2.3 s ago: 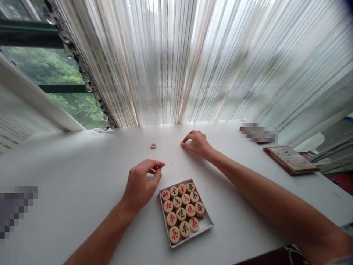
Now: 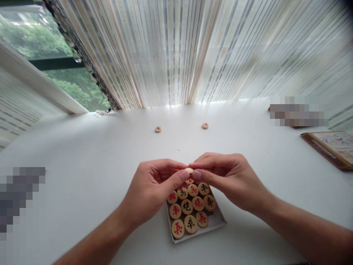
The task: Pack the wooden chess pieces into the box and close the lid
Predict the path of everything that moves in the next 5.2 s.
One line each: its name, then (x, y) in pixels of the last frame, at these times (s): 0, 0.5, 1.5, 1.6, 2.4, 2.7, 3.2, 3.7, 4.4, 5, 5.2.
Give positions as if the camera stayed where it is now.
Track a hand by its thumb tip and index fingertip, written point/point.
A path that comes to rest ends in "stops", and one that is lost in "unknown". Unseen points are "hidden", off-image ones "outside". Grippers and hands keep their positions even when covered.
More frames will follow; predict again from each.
round wooden chess piece with red 兵 character: (189, 172) (190, 169) (193, 176) (193, 178) (196, 177) (196, 178) (193, 178) (192, 170) stops
left hand: (195, 175)/(193, 173) (193, 171)/(189, 161) (195, 186)/(196, 178) (194, 185)/(195, 176) (198, 191)/(197, 177) (198, 194)/(197, 178) (199, 193)/(192, 178) (190, 177)/(191, 168) (189, 173)/(190, 162) (192, 176)/(195, 168) (192, 177)/(193, 168)
right hand: (191, 177)/(187, 169) (192, 174)/(183, 161) (190, 186)/(192, 177) (191, 178)/(188, 174) (192, 199)/(187, 169) (191, 195)/(188, 171) (194, 179)/(185, 173) (195, 179)/(192, 168) (194, 187)/(190, 162) (192, 183)/(185, 165) (191, 180)/(186, 173)

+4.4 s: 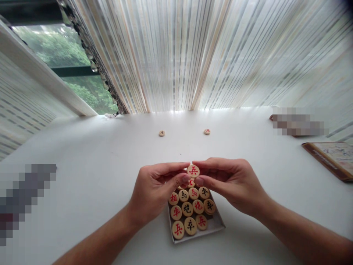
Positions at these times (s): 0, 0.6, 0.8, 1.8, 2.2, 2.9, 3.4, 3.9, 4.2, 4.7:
round wooden chess piece with red 兵 character: (193, 171) (194, 172) (192, 171) (198, 183) (195, 178) (196, 181) (193, 176) (197, 183) (201, 196) (206, 225)
left hand: (191, 175)/(192, 165) (194, 178)/(197, 171) (194, 179)/(195, 171) (200, 192)/(205, 179) (201, 190)/(202, 173) (199, 190)/(199, 175) (191, 179)/(193, 176) (192, 184)/(199, 188) (181, 175)/(193, 178) (180, 174)/(192, 177)
right hand: (195, 188)/(192, 165) (193, 184)/(188, 167) (192, 181)/(188, 175) (191, 183)/(198, 191) (194, 192)/(192, 184) (192, 191)/(190, 185) (193, 192)/(187, 171) (196, 194)/(194, 187) (202, 204)/(203, 196) (208, 232)/(211, 228)

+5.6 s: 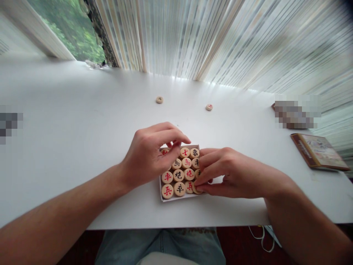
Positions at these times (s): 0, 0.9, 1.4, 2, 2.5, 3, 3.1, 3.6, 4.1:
left hand: (178, 142)/(189, 147) (178, 142)/(189, 147) (169, 134)/(181, 137) (170, 128)/(173, 128) (169, 129)/(173, 130) (169, 129)/(172, 130) (169, 128)/(172, 130) (166, 128)/(170, 129) (164, 124)/(167, 126)
right hand: (197, 188)/(199, 198) (191, 187)/(193, 195) (194, 160)/(201, 166) (206, 123)/(216, 142) (198, 129)/(214, 145) (198, 132)/(214, 146) (197, 133)/(214, 146) (196, 134)/(212, 146) (202, 126)/(207, 138)

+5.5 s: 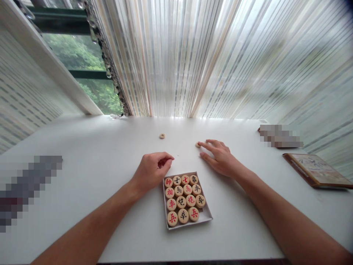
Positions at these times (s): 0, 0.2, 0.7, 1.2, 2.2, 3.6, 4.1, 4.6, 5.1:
round wooden chess piece with red 兵 character: (199, 144) (195, 157) (197, 160) (191, 172) (190, 170) (191, 170) (196, 174) (195, 172) (193, 171)
left hand: (171, 161)/(174, 163) (171, 162)/(174, 163) (173, 162)/(176, 164) (187, 173)/(189, 176) (189, 172)/(190, 172) (193, 178)/(192, 167) (193, 182)/(197, 173) (196, 185)/(195, 173) (195, 182)/(192, 170)
right hand: (201, 152)/(197, 144) (197, 158)/(194, 151) (196, 163)/(195, 160) (190, 181)/(187, 171) (190, 174)/(187, 164) (191, 176)/(185, 165) (190, 183)/(193, 175) (193, 176)/(187, 171) (192, 180)/(185, 166)

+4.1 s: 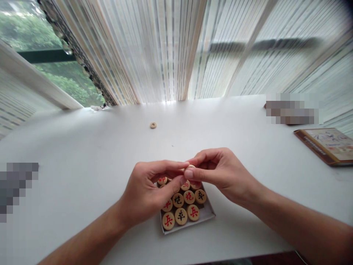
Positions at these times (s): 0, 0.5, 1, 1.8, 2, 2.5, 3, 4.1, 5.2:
round wooden chess piece with red 兵 character: (190, 172) (187, 169) (185, 168) (183, 162) (185, 162) (183, 161) (184, 163) (189, 172) (188, 173)
left hand: (188, 179)/(193, 168) (192, 183)/(190, 169) (190, 179)/(187, 165) (181, 169)/(183, 160) (181, 169)/(184, 158) (181, 167)/(182, 156) (182, 170)/(186, 160) (194, 188)/(195, 174) (190, 187)/(189, 167)
right hand: (183, 184)/(187, 171) (185, 175)/(179, 167) (185, 182)/(176, 162) (186, 172)/(182, 160) (185, 171)/(184, 156) (184, 177)/(180, 150) (183, 173)/(177, 160) (180, 182)/(191, 184) (184, 198)/(187, 179)

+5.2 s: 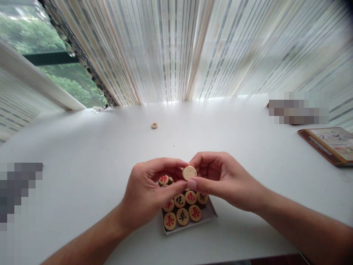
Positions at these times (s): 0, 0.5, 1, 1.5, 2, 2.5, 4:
round wooden chess piece with red 兵 character: (189, 173) (189, 174) (189, 174) (186, 166) (185, 164) (187, 169) (204, 195)
left hand: (192, 187)/(191, 167) (194, 189)/(194, 169) (191, 182)/(195, 167) (185, 172)/(185, 164) (190, 176)/(189, 159) (182, 174)/(186, 171) (169, 155)/(170, 153)
right hand: (186, 198)/(189, 179) (187, 174)/(193, 184) (184, 187)/(190, 179) (184, 181)/(181, 170) (185, 182)/(180, 162) (184, 184)/(180, 168) (207, 201)/(204, 199)

